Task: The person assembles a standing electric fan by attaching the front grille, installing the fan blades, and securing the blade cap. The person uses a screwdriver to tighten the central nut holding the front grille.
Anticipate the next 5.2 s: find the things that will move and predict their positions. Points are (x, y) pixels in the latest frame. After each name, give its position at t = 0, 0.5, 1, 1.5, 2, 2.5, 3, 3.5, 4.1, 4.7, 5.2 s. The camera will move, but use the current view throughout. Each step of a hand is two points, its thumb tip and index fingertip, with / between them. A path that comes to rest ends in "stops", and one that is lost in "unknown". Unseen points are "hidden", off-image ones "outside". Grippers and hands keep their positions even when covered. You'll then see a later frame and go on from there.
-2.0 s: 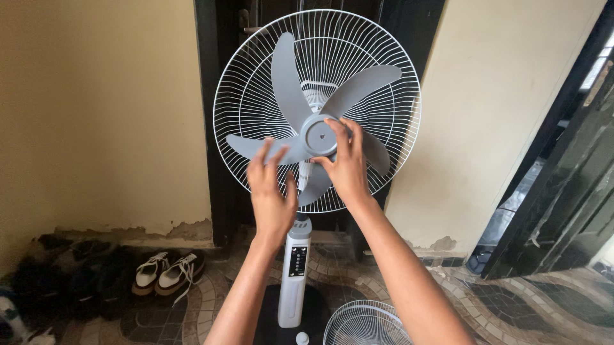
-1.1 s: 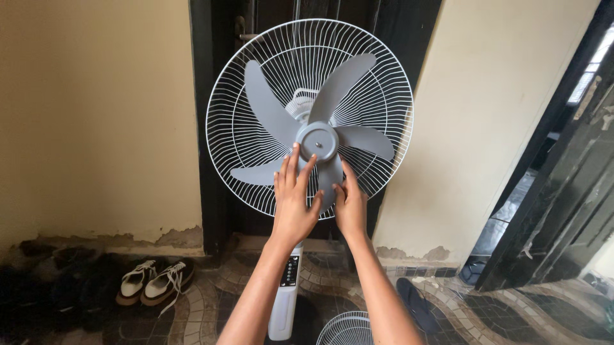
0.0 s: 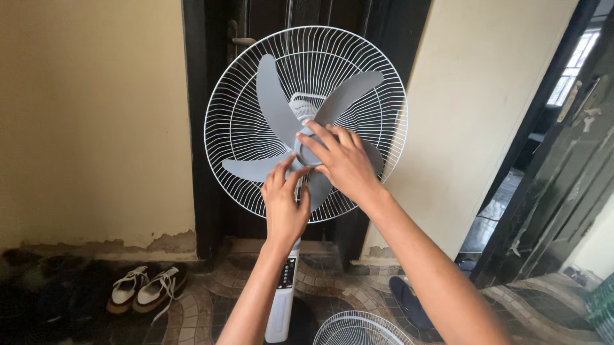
left hand: (305, 188)/(308, 169) (300, 185)/(301, 169) (307, 188)/(303, 163) (311, 190)/(303, 155) (313, 193)/(306, 158) (309, 171)/(307, 153) (309, 157)/(305, 150) (300, 150)/(297, 143) (257, 117)/(198, 81) (206, 94)/(213, 93) (206, 96)/(214, 96)
right hand: (316, 170)/(300, 133) (319, 158)/(325, 126) (313, 152)/(325, 127) (313, 151)/(315, 125) (313, 152)/(319, 126) (321, 156)/(325, 131) (329, 160)/(301, 136) (320, 165)/(325, 132) (324, 147)/(331, 147) (315, 150)/(318, 151) (311, 148)/(319, 158)

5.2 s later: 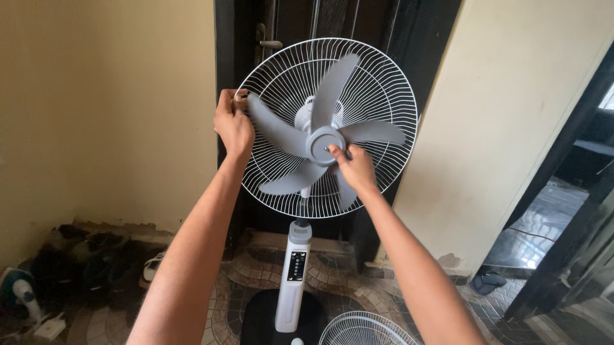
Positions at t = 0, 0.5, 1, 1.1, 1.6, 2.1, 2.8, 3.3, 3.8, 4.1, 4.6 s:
left hand: (235, 95)/(243, 95) (235, 94)/(241, 93) (231, 113)/(239, 109) (229, 114)/(240, 111) (229, 113)/(241, 112) (230, 114)/(241, 112) (232, 112)/(243, 111) (232, 113)/(242, 110) (233, 114)/(244, 112) (232, 116)/(244, 113) (241, 135)/(220, 118)
right hand: (328, 146)/(336, 156) (330, 155)/(328, 177) (326, 140)/(341, 123) (321, 140)/(344, 123) (325, 139)/(338, 153) (340, 147)/(354, 158) (323, 154)/(323, 144) (320, 159)/(319, 148) (318, 165)/(329, 135) (316, 164)/(333, 132) (320, 176)/(337, 147)

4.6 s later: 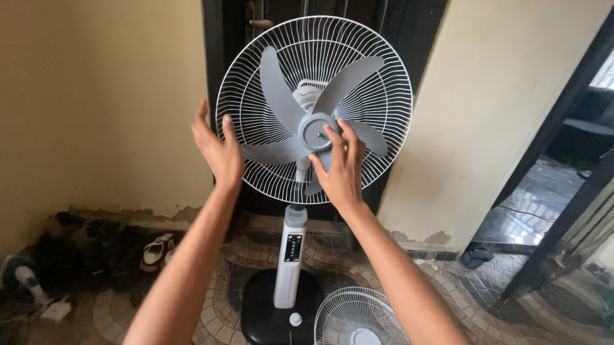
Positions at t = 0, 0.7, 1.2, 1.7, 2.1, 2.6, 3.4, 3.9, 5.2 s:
small white blade cap: (296, 319) hidden hidden hidden hidden (319, 226) (347, 144) (335, 124) (323, 132)
left hand: (226, 118)/(204, 100) (304, 299)/(312, 285) (295, 305)/(304, 294) (286, 291)/(293, 283) (283, 282)/(289, 271) (314, 234)/(313, 221) (302, 165)/(307, 157) (282, 165)/(281, 152) (272, 162)/(270, 145)
right hand: (310, 159)/(327, 128) (298, 277)/(294, 268) (302, 319)/(302, 310) (297, 311)/(297, 304) (288, 296)/(286, 285) (336, 231)/(327, 216) (348, 154)/(348, 145) (333, 147)/(328, 125) (321, 135)/(339, 131)

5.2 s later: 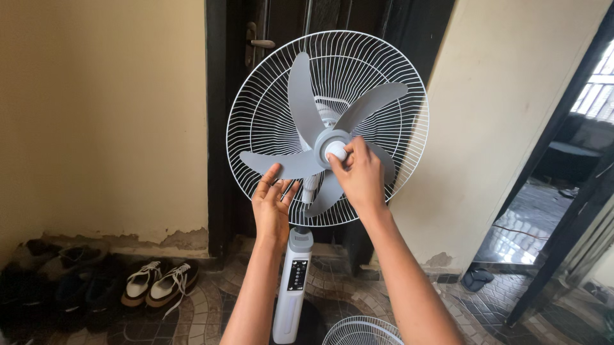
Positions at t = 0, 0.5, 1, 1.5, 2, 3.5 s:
left hand: (280, 182)/(277, 166) (279, 184)/(277, 168) (278, 187)/(278, 170) (278, 189)/(276, 169) (277, 188)/(274, 169) (329, 181)/(329, 154)
right hand: (330, 156)/(347, 152) (331, 164)/(337, 149) (334, 163)/(336, 145) (331, 159)/(338, 147) (334, 160)/(343, 146) (344, 169)/(341, 146)

